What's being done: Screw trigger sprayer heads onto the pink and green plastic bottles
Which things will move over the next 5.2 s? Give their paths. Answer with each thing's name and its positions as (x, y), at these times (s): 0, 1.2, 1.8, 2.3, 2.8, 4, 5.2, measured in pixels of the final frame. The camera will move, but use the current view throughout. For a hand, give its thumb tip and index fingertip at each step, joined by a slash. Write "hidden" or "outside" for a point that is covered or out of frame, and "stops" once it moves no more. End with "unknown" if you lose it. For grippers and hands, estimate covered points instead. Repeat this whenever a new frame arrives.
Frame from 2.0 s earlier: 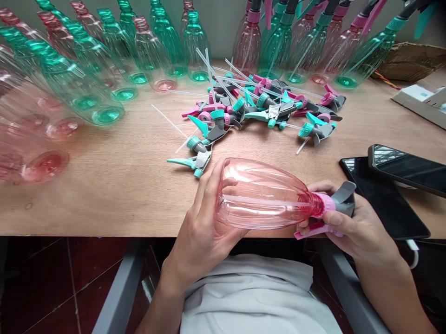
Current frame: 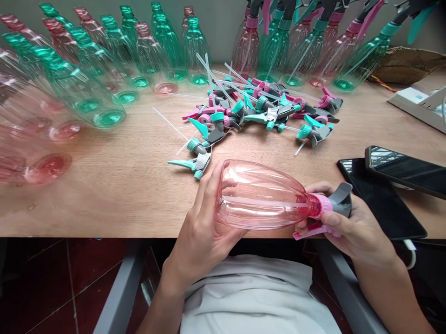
pink plastic bottle: (263, 196) (266, 194) (262, 194) (263, 198) (268, 201) (361, 191) (299, 205)
left hand: (255, 224)/(227, 160) (255, 227)/(223, 160) (253, 222)/(220, 159) (251, 225)/(212, 158) (246, 217)/(219, 160) (313, 222)/(278, 144) (260, 227)/(233, 161)
right hand: (319, 216)/(306, 195) (311, 212)/(302, 197) (300, 212)/(298, 193) (299, 214)/(298, 195) (302, 210)/(299, 193) (353, 204)/(343, 191) (321, 203)/(307, 200)

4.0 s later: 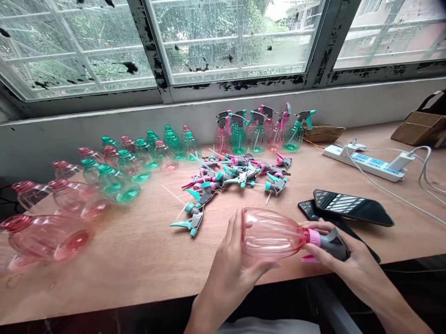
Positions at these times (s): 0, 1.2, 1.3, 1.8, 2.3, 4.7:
pink plastic bottle: (272, 234) (246, 246) (247, 247) (242, 252) (233, 251) (299, 148)
pink and grey trigger sprayer head: (328, 244) (295, 250) (295, 251) (293, 255) (289, 261) (315, 124)
left hand: (278, 261)/(245, 205) (246, 272)/(220, 219) (242, 265)/(219, 219) (245, 275)/(218, 222) (230, 278)/(206, 226) (246, 259)/(225, 217)
right hand: (304, 241)/(302, 231) (280, 244)/(277, 243) (279, 243)/(277, 243) (278, 247)/(279, 257) (269, 260)/(272, 260) (333, 237)/(347, 226)

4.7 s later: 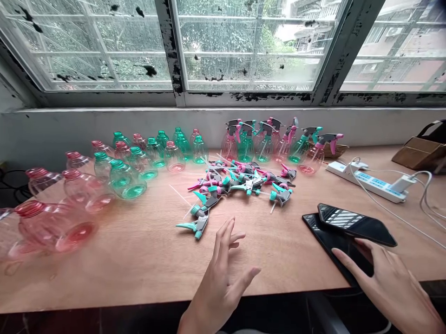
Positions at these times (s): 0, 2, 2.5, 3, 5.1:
green plastic bottle: (128, 181) (128, 181) (128, 181) (128, 181) (214, 248)
left hand: (253, 264)/(235, 221) (256, 265)/(239, 221) (255, 265)/(240, 222) (256, 248)/(249, 209) (216, 262)/(203, 229)
right hand: (337, 252)/(351, 243) (334, 272)/(346, 241) (344, 268)/(362, 246) (321, 263)/(329, 227) unknown

